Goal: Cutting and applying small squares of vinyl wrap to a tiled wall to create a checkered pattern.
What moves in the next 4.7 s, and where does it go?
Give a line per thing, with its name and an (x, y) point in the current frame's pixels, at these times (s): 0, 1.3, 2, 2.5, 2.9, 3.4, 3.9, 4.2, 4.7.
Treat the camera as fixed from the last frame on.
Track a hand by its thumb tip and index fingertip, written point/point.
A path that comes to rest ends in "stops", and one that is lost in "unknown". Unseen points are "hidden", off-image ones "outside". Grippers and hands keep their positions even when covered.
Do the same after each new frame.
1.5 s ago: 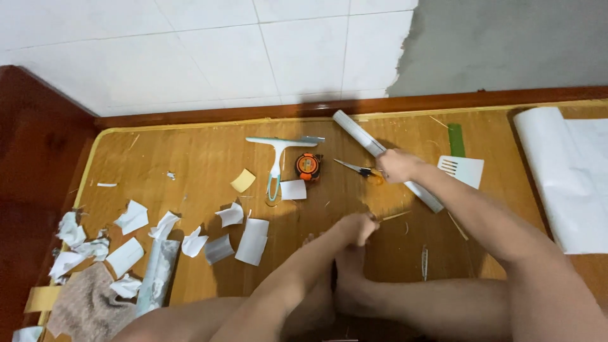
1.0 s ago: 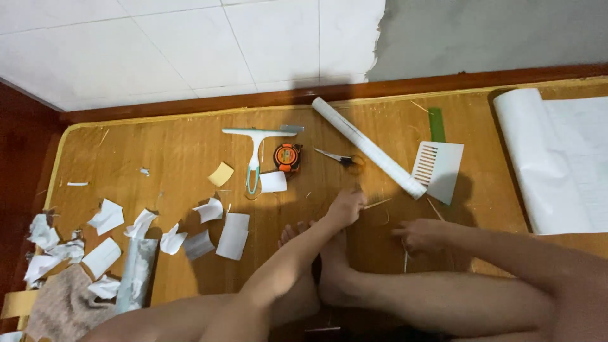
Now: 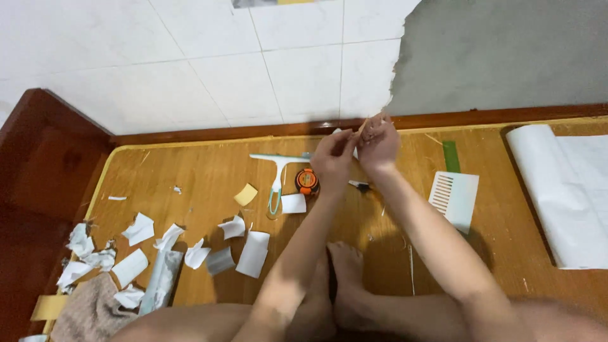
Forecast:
thin yellow vinyl trimmings: (361, 128) hidden hidden hidden hidden (384, 78) (388, 75) (364, 101) hidden
left hand: (358, 138)/(351, 132) (361, 140)/(358, 133) (359, 142)/(368, 126) (353, 138)/(362, 131) (361, 109)/(363, 107) (365, 89)/(387, 90) (371, 111)/(391, 86) (356, 127)/(361, 130) (323, 121)/(317, 116)
right hand: (374, 125)/(382, 132) (376, 98)/(347, 97) (378, 101)/(356, 90) (366, 106)/(358, 98) (352, 93)/(335, 71) (407, 48)/(372, 24) (410, 48)/outside (370, 90)/(421, 26) (323, 113)/(319, 71)

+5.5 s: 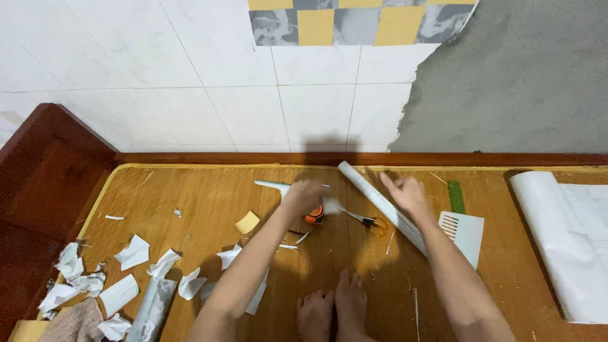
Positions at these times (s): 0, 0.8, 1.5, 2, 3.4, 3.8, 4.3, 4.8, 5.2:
white-backed vinyl square: (330, 205) (358, 158) hidden hidden hidden hidden hidden hidden hidden
thin white vinyl strip: (416, 314) (416, 314) (416, 314) (416, 314) (372, 278) (387, 250) (373, 270) stops
left hand: (319, 197)/(323, 199) (334, 151)/(349, 160) (375, 178)/(389, 169) (319, 261)/(322, 260) (307, 279)/(316, 241) (346, 265)/(351, 256) (332, 211)/(333, 214) (361, 169)/(370, 172) (365, 162)/(380, 184)
right hand: (382, 178)/(390, 198) (367, 149)/(364, 137) (445, 110)/(415, 108) (398, 277)/(393, 272) (375, 298)/(352, 265) (367, 293)/(358, 276) (364, 205)/(369, 212) (350, 170)/(339, 162) (399, 157)/(421, 118)

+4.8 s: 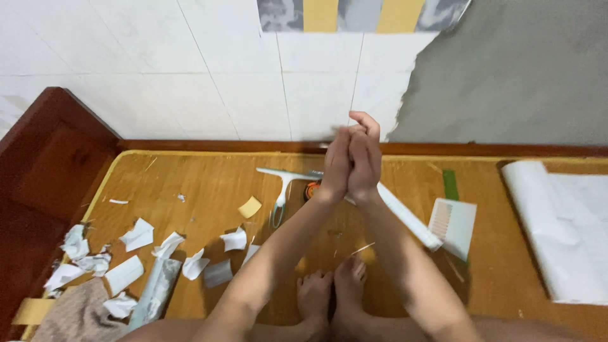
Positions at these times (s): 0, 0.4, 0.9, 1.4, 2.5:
left hand: (369, 136)/(376, 141) (375, 126)/(387, 148) (347, 111)/(350, 133) (165, 151)/(139, 177) outside
right hand: (359, 135)/(348, 129) (406, 122)/(428, 87) (394, 120)/(397, 89) (432, 111)/(423, 81) (376, 148)/(395, 147)

